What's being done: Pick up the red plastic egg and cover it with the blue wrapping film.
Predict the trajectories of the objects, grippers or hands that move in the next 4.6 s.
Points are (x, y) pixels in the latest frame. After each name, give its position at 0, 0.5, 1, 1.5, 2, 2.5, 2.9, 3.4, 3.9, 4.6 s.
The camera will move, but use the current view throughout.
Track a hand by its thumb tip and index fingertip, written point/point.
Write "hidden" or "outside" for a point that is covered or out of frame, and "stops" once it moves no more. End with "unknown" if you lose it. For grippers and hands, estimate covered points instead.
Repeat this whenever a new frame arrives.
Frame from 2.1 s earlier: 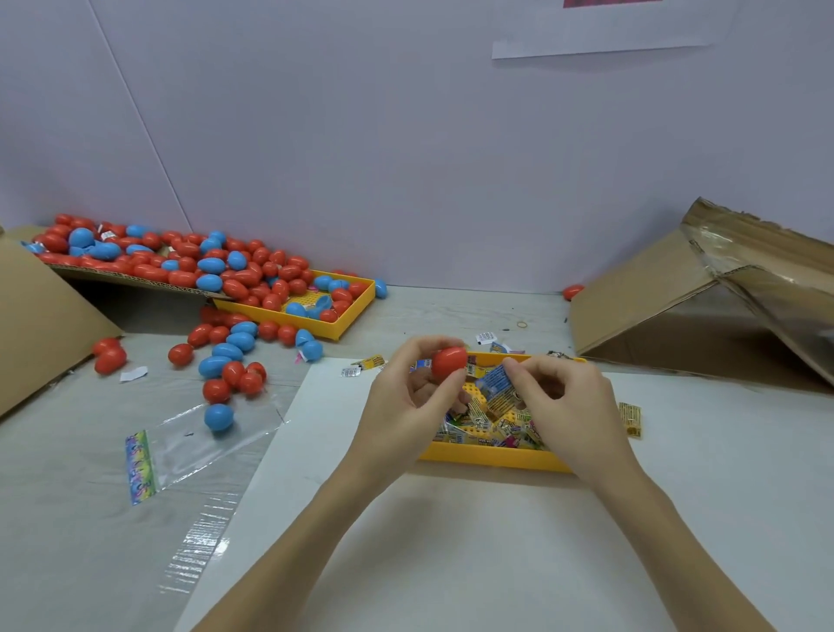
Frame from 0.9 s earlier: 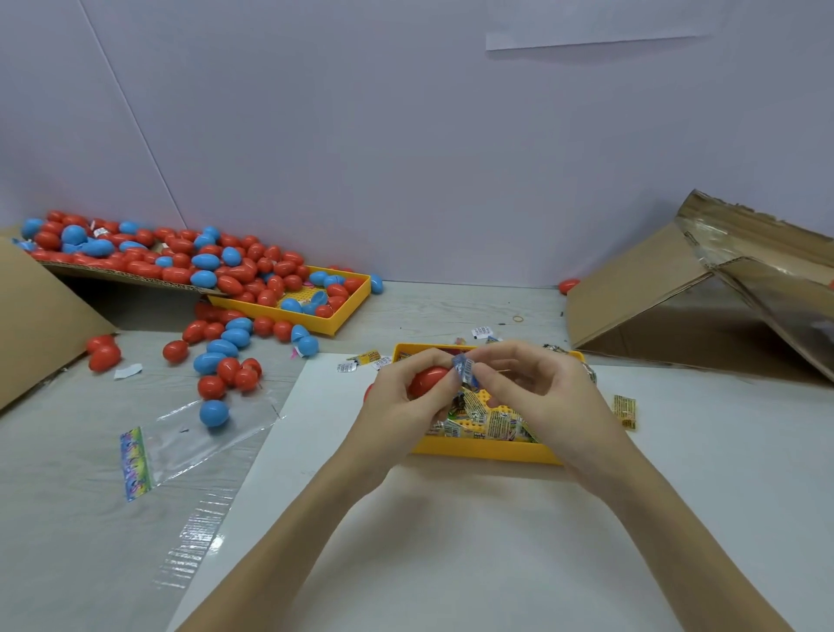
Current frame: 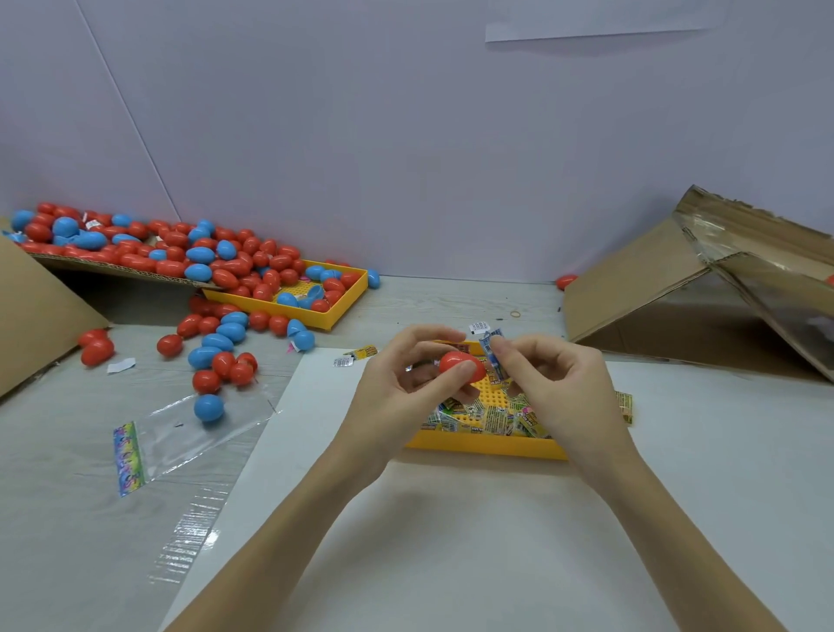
red plastic egg: (461, 366) (471, 369) (466, 367) (462, 369) (465, 369) (467, 371) (456, 370) (448, 361) (447, 356) (445, 355)
blue wrapping film: (494, 354) (489, 353) (488, 366) (488, 351) (500, 351) (482, 361) (479, 369) (472, 362) stops
left hand: (471, 364)/(468, 340) (469, 365)/(479, 342) (467, 363)/(477, 345) (459, 363)/(471, 348) (462, 365)/(475, 346) (469, 365)/(480, 347) (465, 359)/(474, 343) (454, 348)/(466, 334) (461, 357)/(466, 336) (451, 339)/(462, 330)
right hand: (497, 337)/(489, 360) (501, 339)/(487, 363) (493, 345)/(482, 371) (496, 344)/(488, 346) (497, 346)/(483, 373) (487, 344)/(490, 393) (482, 352)/(465, 383) (476, 353)/(467, 374) (480, 361)/(465, 361) (478, 358)/(468, 367)

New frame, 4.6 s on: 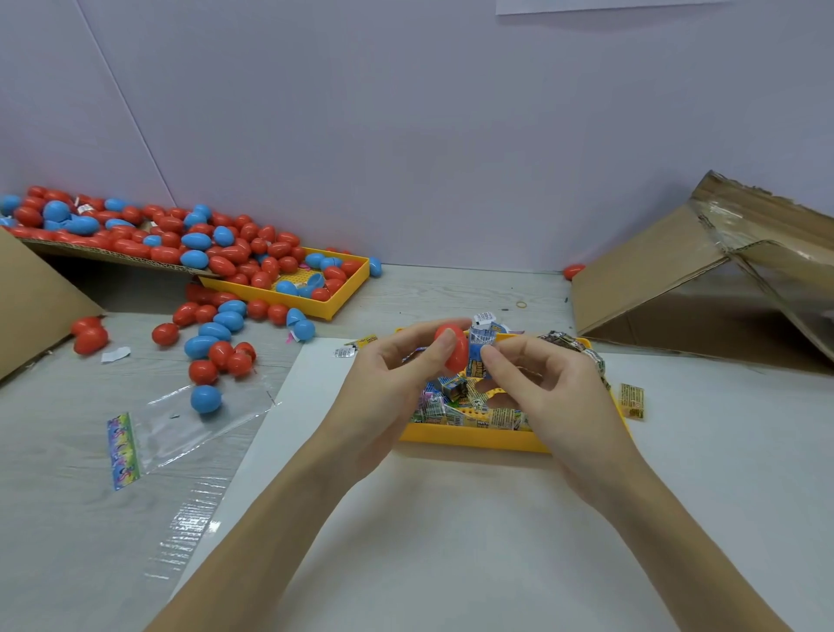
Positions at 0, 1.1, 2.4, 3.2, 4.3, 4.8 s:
red plastic egg: (452, 347) (457, 352) (460, 350) (463, 350) (461, 348) (469, 355)
left hand: (459, 329)/(470, 321) (458, 334)/(471, 321) (461, 335)/(464, 311) (456, 333)/(464, 313) (474, 373)/(462, 306) (479, 383)/(466, 305)
right hand: (487, 350)/(476, 359) (497, 344)/(482, 356) (487, 350)/(491, 348) (498, 344)/(487, 343) (485, 356)/(489, 343) (485, 357)/(476, 356)

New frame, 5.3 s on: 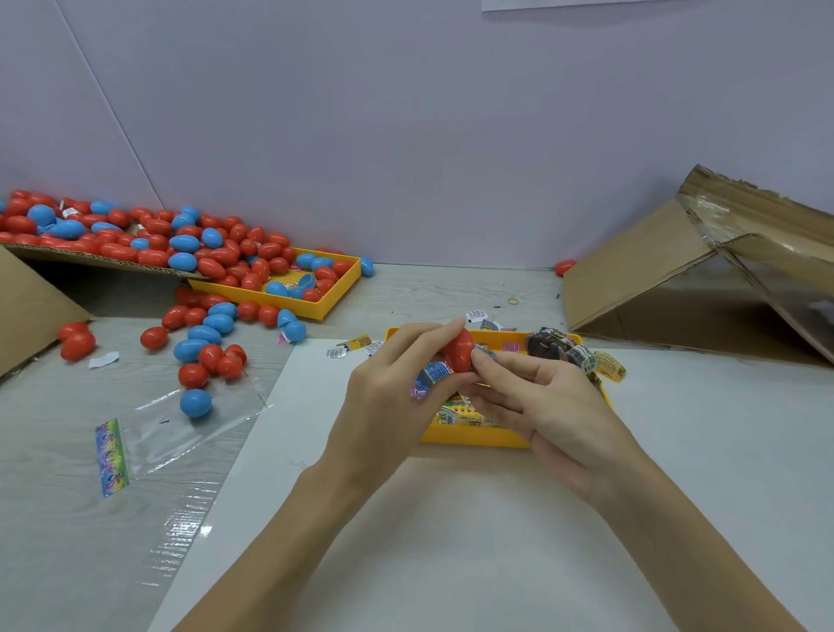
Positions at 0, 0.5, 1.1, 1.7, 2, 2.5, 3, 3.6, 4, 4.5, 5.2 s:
red plastic egg: (459, 352) (459, 348) (460, 346) (464, 341) (463, 340) (464, 344) (462, 350) (471, 358) (581, 270) hidden hidden
blue wrapping film: (482, 352) (481, 346) (481, 358) (480, 369) (478, 355) (483, 345) (476, 357) (471, 358) (585, 269) hidden hidden
left hand: (467, 372)/(453, 317) (474, 371)/(456, 316) (462, 372)/(458, 331) (456, 364)/(460, 328) (467, 364)/(447, 307) (455, 365)/(454, 327) (463, 365)/(460, 321) (447, 349)/(459, 325) (388, 308)/(412, 291) (411, 348)/(419, 344) (399, 334)/(400, 312)
right hand: (476, 352)/(458, 361) (477, 350)/(453, 356) (479, 349)/(452, 351) (480, 345)/(456, 346) (485, 343)/(460, 349) (479, 349)/(460, 337) (473, 341)/(449, 355) (477, 339)/(450, 355) (587, 269)/(566, 261) (582, 313)/(549, 311) (496, 371)/(479, 374)

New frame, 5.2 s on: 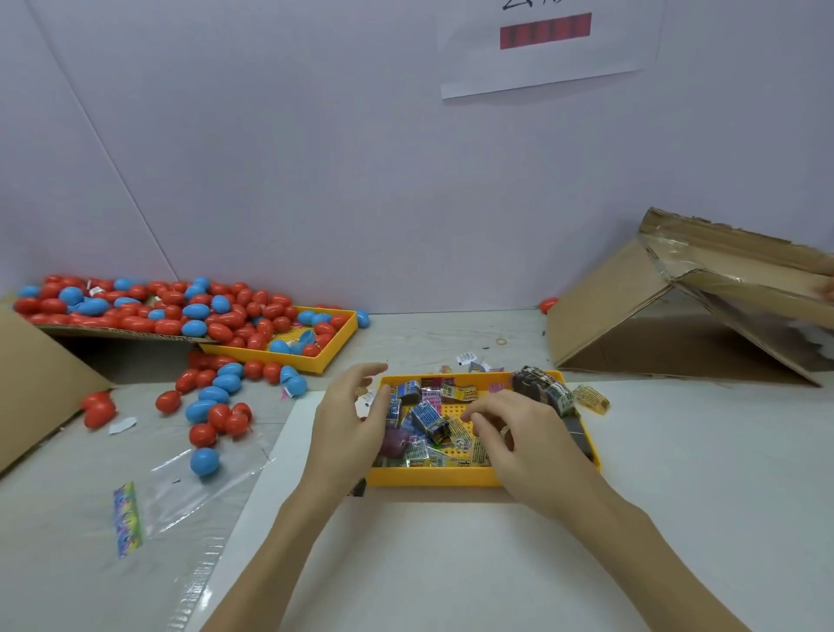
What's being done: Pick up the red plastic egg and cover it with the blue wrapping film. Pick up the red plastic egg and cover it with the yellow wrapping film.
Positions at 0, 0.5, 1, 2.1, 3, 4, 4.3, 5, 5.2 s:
red plastic egg: hidden hidden hidden (425, 407) (416, 441) (443, 415) (434, 427) (398, 427) (433, 437)
yellow wrapping film: hidden hidden hidden (460, 409) (455, 418) (465, 402) (461, 401) (453, 399) (479, 389)
left hand: (386, 383)/(387, 362) (303, 315)/(297, 313) (334, 324)/(323, 315) (408, 393)/(434, 395) (469, 436)/(460, 401) (443, 413)/(446, 395) (429, 413)/(446, 394) (444, 406)/(444, 407) (444, 427)/(481, 414)
right hand: (475, 412)/(461, 416) (474, 410)/(459, 415) (474, 409)/(459, 415) (473, 406)/(458, 408) (462, 408)/(449, 402) (480, 401)/(464, 393) (476, 398)/(463, 393) (459, 403)/(452, 397) (482, 388)/(478, 384)

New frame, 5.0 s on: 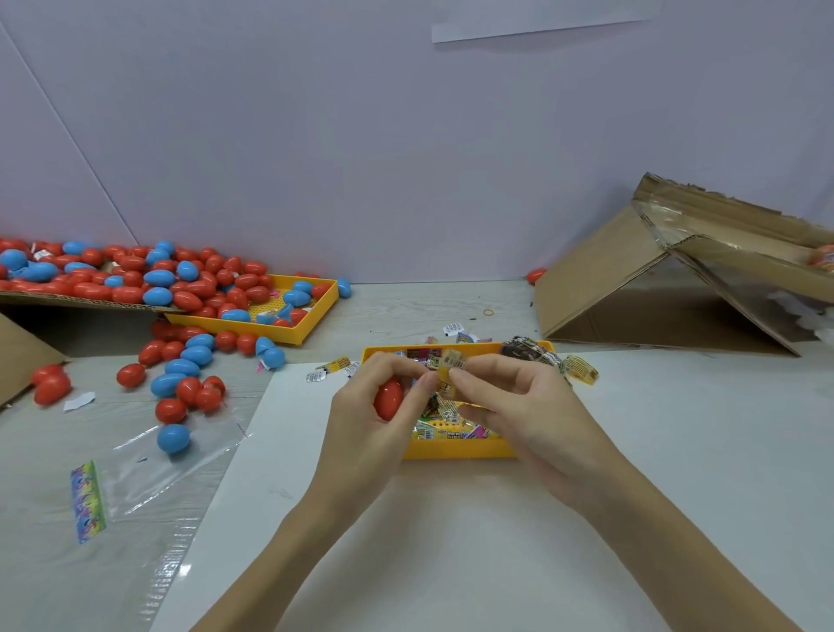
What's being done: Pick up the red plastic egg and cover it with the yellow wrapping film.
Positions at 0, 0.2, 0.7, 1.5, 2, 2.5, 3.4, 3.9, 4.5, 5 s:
red plastic egg: (388, 399) (425, 409) (439, 378) (432, 382) (434, 382) (435, 378) (434, 368) stops
yellow wrapping film: (447, 369) (473, 358) (465, 373) (459, 380) (458, 379) (458, 372) (461, 367) (457, 371) stops
left hand: (437, 376)/(437, 377) (437, 398)/(477, 384) (442, 383)/(436, 352) (435, 383)/(442, 351) (440, 386)/(438, 357) (454, 398)/(440, 346) (427, 371)/(427, 327) (416, 367)/(431, 336) (426, 374)/(431, 337) (437, 385)/(431, 339)
right hand: (453, 373)/(444, 367) (476, 357)/(472, 353) (468, 359)/(463, 375) (465, 366)/(456, 374) (465, 362)/(451, 376) (460, 368)/(449, 375) (464, 358)/(448, 387) (467, 356)/(445, 380) (457, 366)/(441, 385) (459, 365)/(439, 382)

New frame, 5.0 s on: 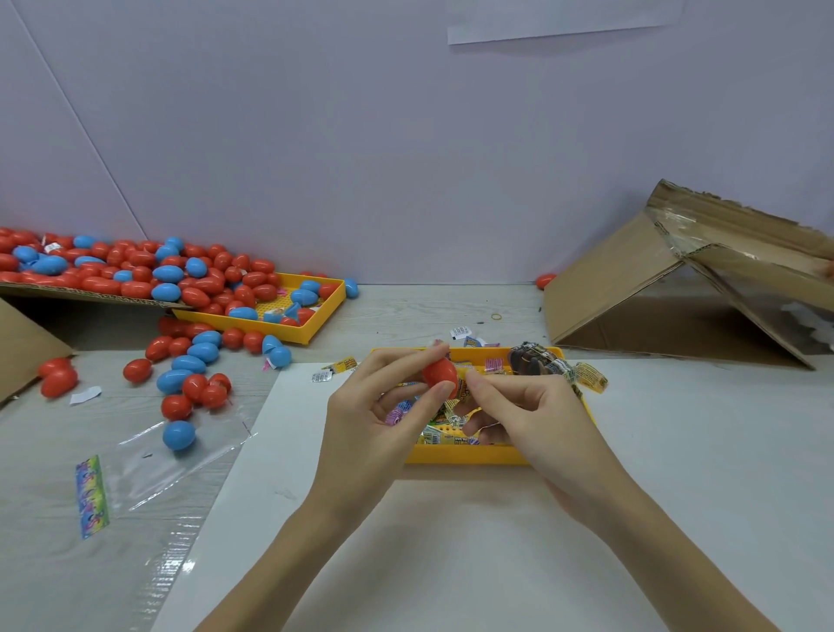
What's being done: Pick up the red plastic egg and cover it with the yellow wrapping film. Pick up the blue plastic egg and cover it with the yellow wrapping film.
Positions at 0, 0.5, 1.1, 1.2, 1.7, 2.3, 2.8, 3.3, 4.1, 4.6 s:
red plastic egg: (440, 378) (444, 375) (446, 377) (447, 379) (452, 384) (445, 387) (439, 394) (545, 290) hidden hidden
yellow wrapping film: (464, 378) (463, 377) (464, 378) (465, 381) (460, 390) (441, 388) (440, 394) (547, 293) hidden hidden
left hand: (446, 390)/(441, 343) (450, 398)/(443, 339) (443, 396)/(427, 349) (443, 398)/(427, 353) (433, 397)/(437, 367) (452, 408)/(445, 361) (446, 408)/(440, 369) (434, 394)/(432, 357) (292, 308)/(295, 311) (262, 304)/(260, 294)
right hand: (469, 370)/(448, 387) (470, 369)/(450, 383) (464, 370)/(435, 371) (462, 375)/(436, 377) (462, 372)/(430, 382) (459, 375)/(441, 395) (458, 389)/(429, 390) (562, 281)/(525, 296) (472, 372)/(453, 394) (480, 377)/(468, 385)

